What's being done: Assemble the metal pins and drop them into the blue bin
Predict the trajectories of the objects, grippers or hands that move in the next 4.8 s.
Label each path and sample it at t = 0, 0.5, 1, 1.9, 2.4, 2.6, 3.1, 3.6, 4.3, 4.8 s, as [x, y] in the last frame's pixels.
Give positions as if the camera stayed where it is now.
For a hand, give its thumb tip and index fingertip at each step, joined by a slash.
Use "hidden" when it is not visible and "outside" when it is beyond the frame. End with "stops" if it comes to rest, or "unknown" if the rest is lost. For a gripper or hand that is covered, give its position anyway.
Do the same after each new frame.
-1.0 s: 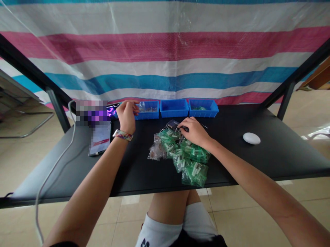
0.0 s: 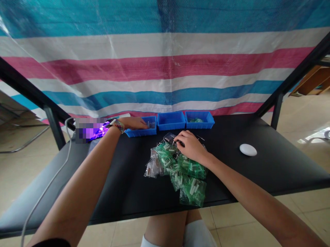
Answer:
thin metal pin: hidden hidden hidden [167, 119] [174, 120] [177, 121] stops

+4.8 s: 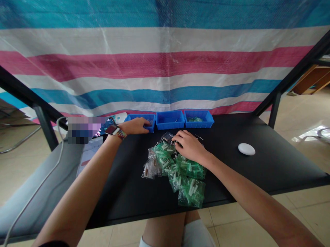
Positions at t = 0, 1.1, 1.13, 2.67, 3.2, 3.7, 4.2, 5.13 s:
left hand: [149, 131]/[151, 129] [151, 127]/[151, 126] [151, 127]/[151, 126] [135, 118]/[138, 114] [131, 114]/[133, 113] [133, 115]/[138, 113] [150, 132]/[154, 120] unknown
right hand: [176, 143]/[172, 143] [176, 143]/[172, 143] [176, 143]/[172, 143] [179, 141]/[173, 143] [179, 141]/[175, 144] [179, 140]/[174, 141] [179, 138]/[175, 140] [177, 136]/[171, 138]

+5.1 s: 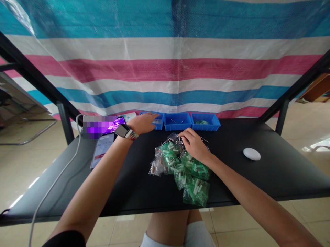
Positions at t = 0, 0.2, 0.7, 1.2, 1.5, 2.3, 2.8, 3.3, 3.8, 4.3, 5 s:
thin metal pin: hidden hidden [176, 138] [175, 140] [174, 139] [175, 136] [183, 130] [187, 119] hidden hidden hidden
right hand: [183, 137]/[178, 138] [184, 136]/[179, 137] [180, 139]/[179, 140] [178, 141]/[177, 142] [179, 141]/[178, 141] [181, 139]/[179, 139] [187, 132]/[188, 133] [187, 119]/[185, 120] [176, 142]/[176, 141] [179, 140]/[178, 141] [179, 140]/[179, 141]

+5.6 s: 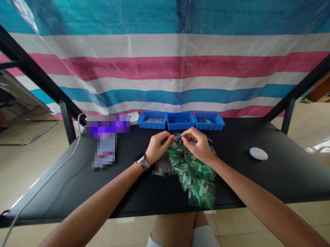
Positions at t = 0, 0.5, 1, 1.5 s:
thin metal pin: [178, 136] [178, 137] [177, 136] [184, 127]
right hand: [183, 137]/[182, 138] [182, 137]/[181, 141] [183, 137]/[182, 141] [191, 128]/[189, 131]

